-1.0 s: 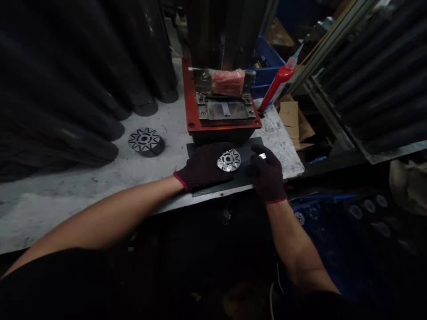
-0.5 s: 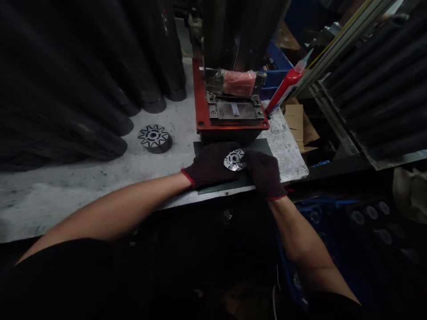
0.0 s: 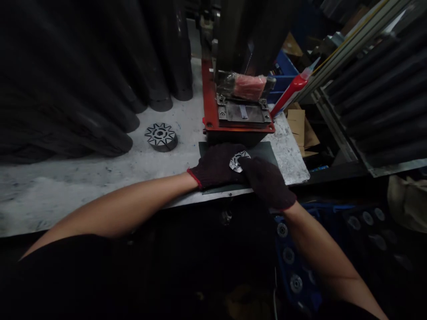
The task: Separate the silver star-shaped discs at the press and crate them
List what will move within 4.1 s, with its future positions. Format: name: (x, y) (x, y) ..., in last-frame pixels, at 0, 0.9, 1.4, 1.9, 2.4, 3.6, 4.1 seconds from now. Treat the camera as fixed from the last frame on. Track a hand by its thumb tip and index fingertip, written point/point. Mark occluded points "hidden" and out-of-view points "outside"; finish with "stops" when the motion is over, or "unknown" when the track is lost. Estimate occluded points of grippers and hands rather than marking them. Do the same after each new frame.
right hand: (246, 166)/(238, 160) (249, 155)/(245, 160) (249, 126)/(242, 129) (246, 162)/(241, 165) (242, 120)/(241, 117) (252, 168)/(245, 159) (248, 138)/(244, 123)

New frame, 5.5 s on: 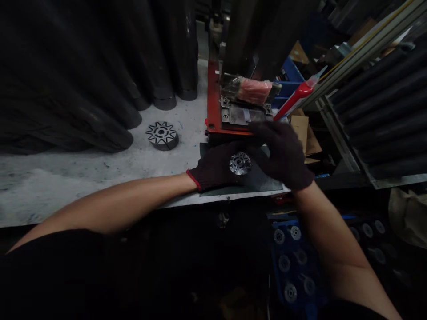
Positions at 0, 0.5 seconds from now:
small silver rectangular insert: (247, 115) (249, 165)
right hand: (245, 148)/(241, 128) (255, 154)/(247, 163)

